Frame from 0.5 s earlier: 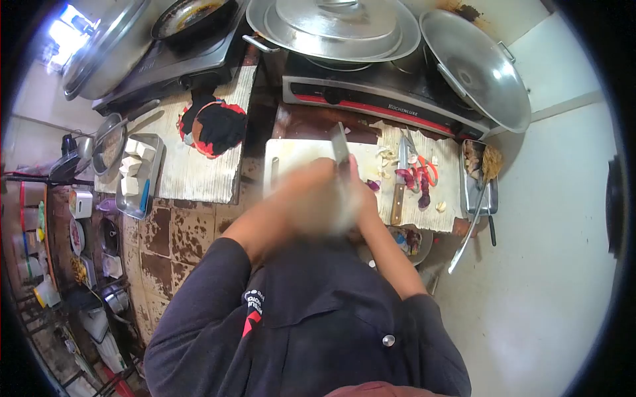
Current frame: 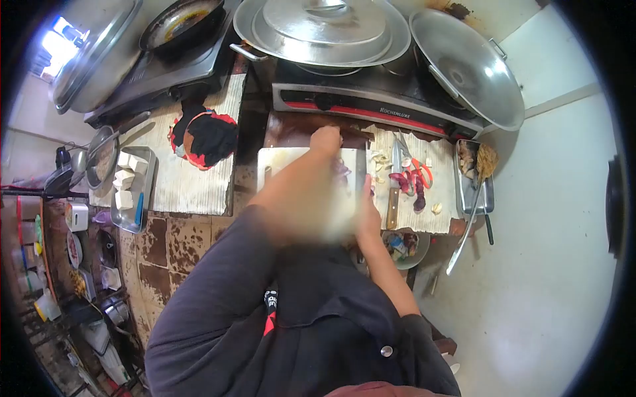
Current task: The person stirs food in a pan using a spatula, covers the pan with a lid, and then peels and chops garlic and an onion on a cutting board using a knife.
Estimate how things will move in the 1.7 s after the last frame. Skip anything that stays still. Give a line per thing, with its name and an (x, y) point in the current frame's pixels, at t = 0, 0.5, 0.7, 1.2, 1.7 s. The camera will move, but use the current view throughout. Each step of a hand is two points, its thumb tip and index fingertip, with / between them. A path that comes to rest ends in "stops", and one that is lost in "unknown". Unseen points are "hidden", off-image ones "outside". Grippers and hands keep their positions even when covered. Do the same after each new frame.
large steel kitchen knife: (361, 179) (356, 179) (350, 174) (391, 176) (415, 213)
red onion piece: (334, 137) (337, 170) (336, 172) hidden hidden
left hand: (340, 140)/(336, 136) (332, 169)/(337, 164) (329, 173)/(338, 163) (340, 197)/(341, 168) (256, 182)/(240, 163)
right hand: (360, 209)/(369, 177) (357, 210)/(366, 178) (354, 207)/(362, 174) (397, 202)/(402, 183) (431, 176)/(441, 169)

